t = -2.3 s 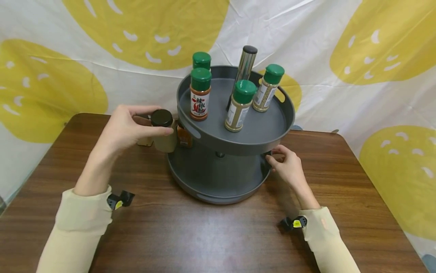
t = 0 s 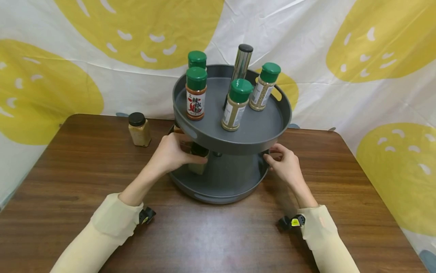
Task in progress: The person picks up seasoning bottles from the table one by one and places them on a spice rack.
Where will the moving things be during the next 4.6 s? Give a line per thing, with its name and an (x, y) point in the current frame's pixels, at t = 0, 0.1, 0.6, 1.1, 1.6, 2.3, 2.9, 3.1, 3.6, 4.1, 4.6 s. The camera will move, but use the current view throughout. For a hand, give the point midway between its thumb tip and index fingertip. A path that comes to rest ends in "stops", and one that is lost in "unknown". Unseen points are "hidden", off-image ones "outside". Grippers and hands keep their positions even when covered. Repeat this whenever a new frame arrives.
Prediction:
left hand: (208, 151) (208, 151) (207, 151) (206, 149) (198, 142) (178, 123) (153, 105) (149, 104) (145, 105) (145, 110) (148, 113)

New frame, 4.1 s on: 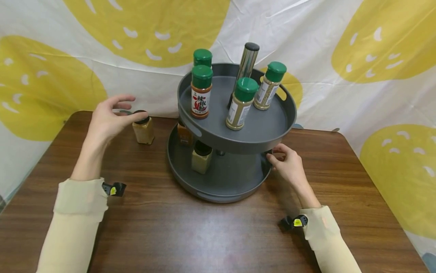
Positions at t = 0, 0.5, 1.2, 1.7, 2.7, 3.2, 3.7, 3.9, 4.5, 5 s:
square spice jar with black lid: (143, 129) (143, 129) (143, 128) (144, 128) (147, 128) (154, 131) (162, 136) (167, 138) (184, 149) (194, 156)
left hand: (149, 108) (151, 111) (152, 119) (151, 120) (154, 117) (162, 121) (170, 124) (174, 126) (188, 136) (198, 143)

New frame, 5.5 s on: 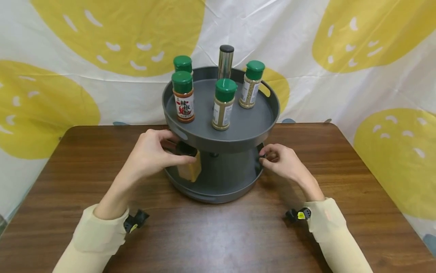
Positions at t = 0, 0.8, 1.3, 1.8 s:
square spice jar with black lid: (189, 162) (204, 166) (214, 167) (215, 167)
left hand: (194, 152) (210, 155) (217, 152) (220, 148)
right hand: (261, 157) (261, 161) (260, 163) (260, 166)

